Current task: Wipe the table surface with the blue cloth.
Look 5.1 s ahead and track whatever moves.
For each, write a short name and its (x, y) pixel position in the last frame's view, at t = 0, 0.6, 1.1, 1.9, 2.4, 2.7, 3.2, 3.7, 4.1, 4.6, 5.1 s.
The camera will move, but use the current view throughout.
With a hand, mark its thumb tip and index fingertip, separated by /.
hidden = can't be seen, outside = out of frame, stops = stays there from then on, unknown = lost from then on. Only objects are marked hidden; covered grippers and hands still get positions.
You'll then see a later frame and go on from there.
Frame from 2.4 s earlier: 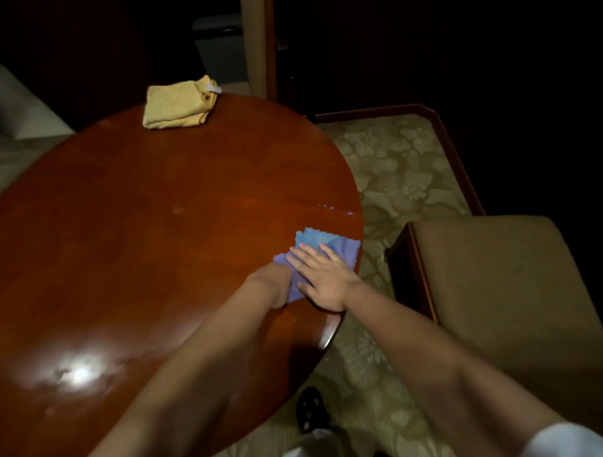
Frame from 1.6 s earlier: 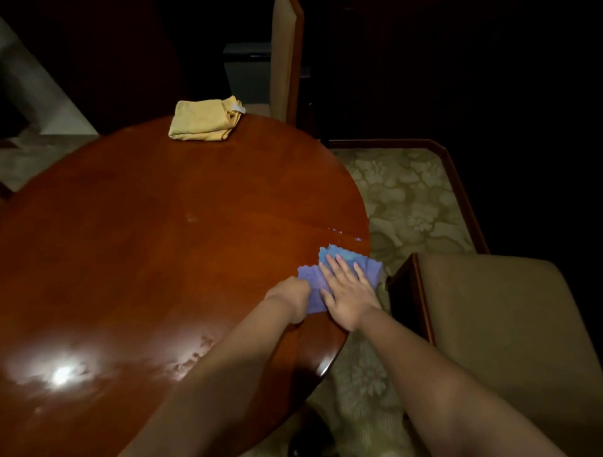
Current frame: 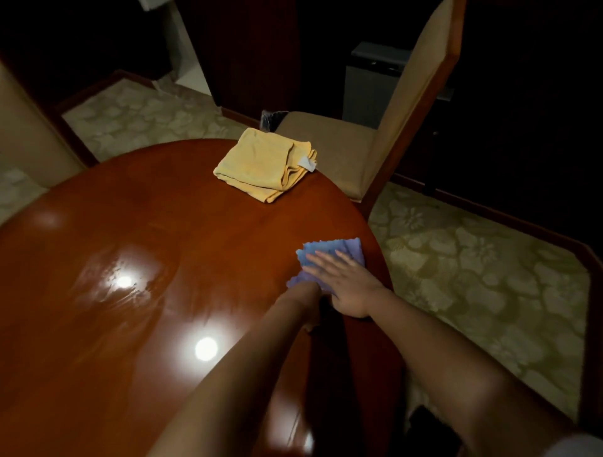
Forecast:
blue-purple cleaning cloth: (328, 265) (312, 209) (310, 215) (301, 217) (290, 224) (276, 237) (214, 281) (135, 284) (89, 303) (95, 365) outside
left hand: (317, 318)/(313, 309) (308, 253)/(309, 261) unknown
right hand: (325, 288)/(301, 258) (306, 226)/(291, 209) (307, 211)/(302, 193) (307, 212)/(299, 189) (295, 216)/(272, 207) (286, 231)/(259, 222) (206, 283)/(201, 253) (127, 283)/(128, 252) (75, 305)/(68, 276) (81, 376)/(83, 341) outside/(111, 419)

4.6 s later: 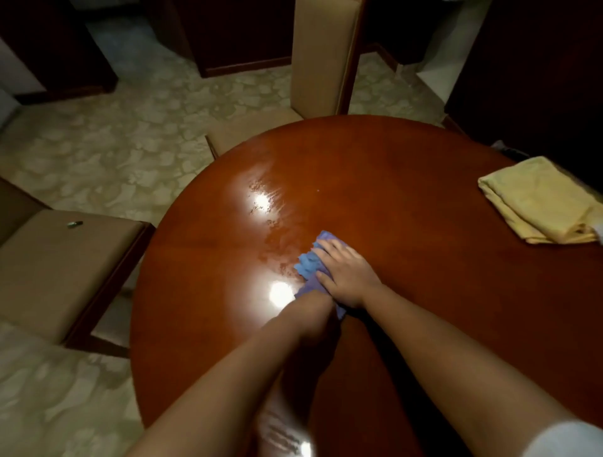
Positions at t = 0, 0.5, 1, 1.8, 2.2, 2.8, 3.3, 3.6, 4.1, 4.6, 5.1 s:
blue-purple cleaning cloth: (320, 269) (312, 354) (317, 312) (295, 201) (272, 190) (245, 186) (222, 210) (211, 250) (217, 322) (212, 347) (213, 340)
left hand: (339, 308)/(331, 316) (310, 417)/(307, 412) (281, 349)/(285, 339) (276, 230)/(269, 233) (256, 217)/(252, 221) (235, 203)/(226, 208) (212, 223)/(205, 228) (203, 259)/(190, 263) (188, 320)/(186, 318) (192, 329)/(197, 301) (203, 333)/(210, 329)
right hand: (315, 271)/(312, 244) (302, 357)/(312, 318) (305, 305)/(334, 275) (293, 197)/(306, 172) (271, 181)/(279, 165) (260, 179)/(237, 172) (232, 198)/(210, 197) (225, 239)/(203, 241) (229, 312)/(216, 315) (210, 355)/(228, 327) (218, 372)/(223, 369)

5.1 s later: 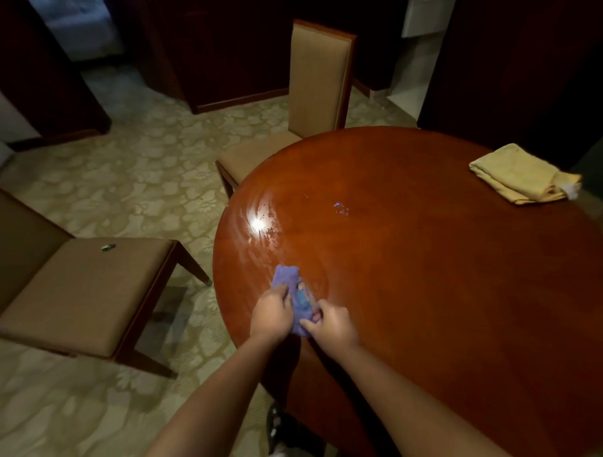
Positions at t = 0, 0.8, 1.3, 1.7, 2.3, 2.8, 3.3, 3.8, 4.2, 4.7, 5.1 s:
blue-purple cleaning cloth: (296, 299) (297, 297) (294, 299) (309, 286) (315, 249) (326, 214) (343, 230) (342, 308) (355, 336) (379, 346) (367, 331)
left hand: (288, 293)/(289, 292) (305, 294)/(307, 275) (292, 290)/(285, 269) (308, 272)/(295, 257) (316, 235)/(301, 225) (331, 199)/(326, 190) (350, 216)/(358, 223) (351, 294)/(360, 300) (362, 325)/(360, 308) (354, 310)/(369, 313) (333, 340)/(335, 333)
right hand: (304, 323)/(309, 319) (356, 275)/(352, 270) (349, 277)/(344, 271) (364, 269)/(359, 263) (371, 238)/(367, 237) (387, 218)/(383, 215) (400, 228)/(395, 227) (393, 259)/(387, 253) (433, 282)/(423, 274) (421, 311)/(412, 307) (359, 329)/(358, 299)

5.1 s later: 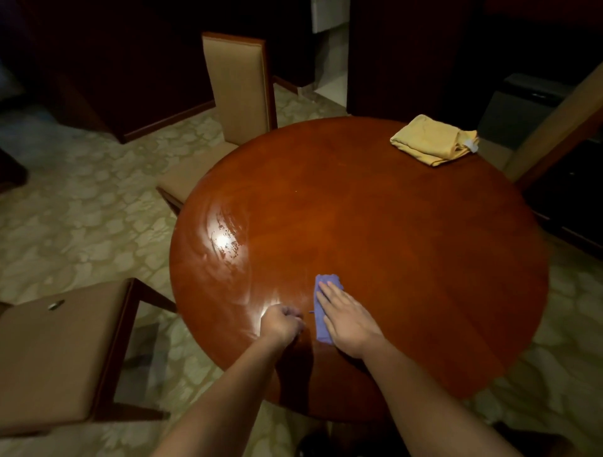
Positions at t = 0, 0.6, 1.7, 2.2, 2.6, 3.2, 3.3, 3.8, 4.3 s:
blue-purple cleaning cloth: (330, 309) (326, 311) (326, 320) (331, 323) (308, 345) (376, 330) (384, 322) (419, 275) (445, 236)
left hand: (302, 327)/(303, 319) (306, 326)/(303, 331) (294, 314)/(294, 319) (303, 318)/(299, 316) (275, 359)/(273, 366) (354, 336)/(359, 346) (366, 339)/(356, 340) (407, 288)/(398, 291) (431, 238)/(420, 240)
right hand: (322, 309)/(317, 283) (321, 305)/(317, 281) (320, 326)/(333, 323) (323, 313)/(332, 285) (301, 359)/(309, 347) (373, 340)/(374, 320) (382, 331)/(381, 313) (419, 281)/(410, 265) (442, 240)/(438, 231)

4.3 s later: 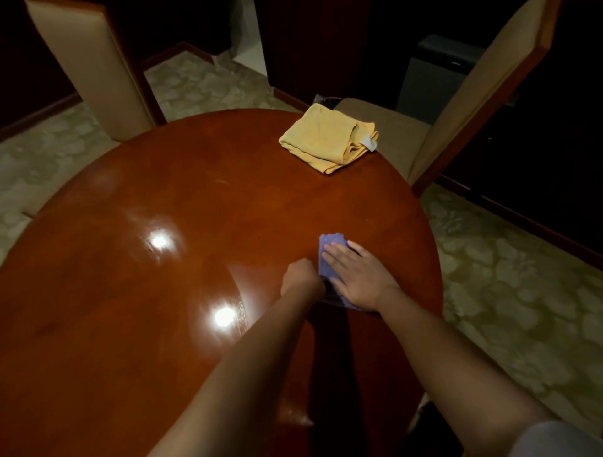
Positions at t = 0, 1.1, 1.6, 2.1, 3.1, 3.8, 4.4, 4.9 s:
blue-purple cleaning cloth: (336, 270) (347, 269) (358, 228) (357, 227) (365, 235) (375, 184) (367, 161) (358, 212)
left hand: (317, 279)/(308, 279) (342, 299)/(332, 280) (350, 249)/(339, 245) (339, 238)/(341, 244) (328, 236)/(336, 233) (350, 178)/(358, 170) (341, 162)/(346, 155) (336, 236)/(341, 231)
right hand: (332, 277)/(333, 258) (349, 280)/(336, 264) (358, 235)/(345, 224) (367, 269)/(364, 243) (382, 241)/(396, 244) (400, 194)/(394, 182) (390, 152)/(381, 146) (385, 214)/(377, 213)

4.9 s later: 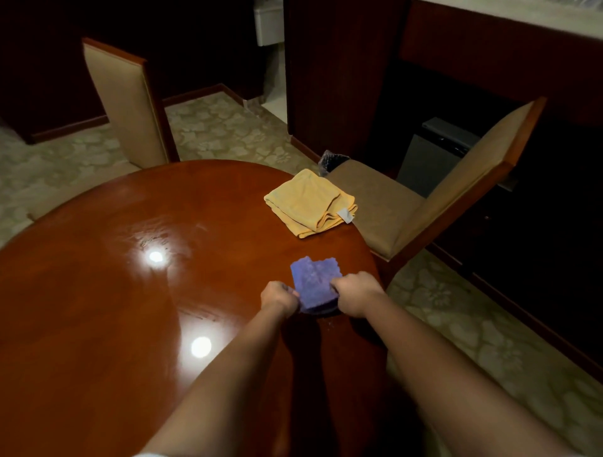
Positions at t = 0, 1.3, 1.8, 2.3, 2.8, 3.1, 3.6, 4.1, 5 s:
blue-purple cleaning cloth: (317, 284) (317, 321) (247, 332) (172, 339) (172, 390) (204, 344) (278, 276) (324, 253) (339, 306)
left hand: (292, 303)/(296, 300) (282, 342)/(280, 341) (194, 332)/(190, 334) (127, 369)/(124, 364) (132, 426)/(128, 441) (179, 380)/(172, 372) (240, 291)/(242, 294) (293, 267)/(292, 266) (297, 315)/(292, 314)
right hand: (341, 292)/(335, 288) (295, 330)/(303, 298) (227, 333)/(247, 304) (146, 352)/(164, 328) (146, 428)/(156, 393) (195, 369)/(200, 348) (264, 282)/(264, 257) (311, 257)/(311, 236) (317, 308)/(331, 284)

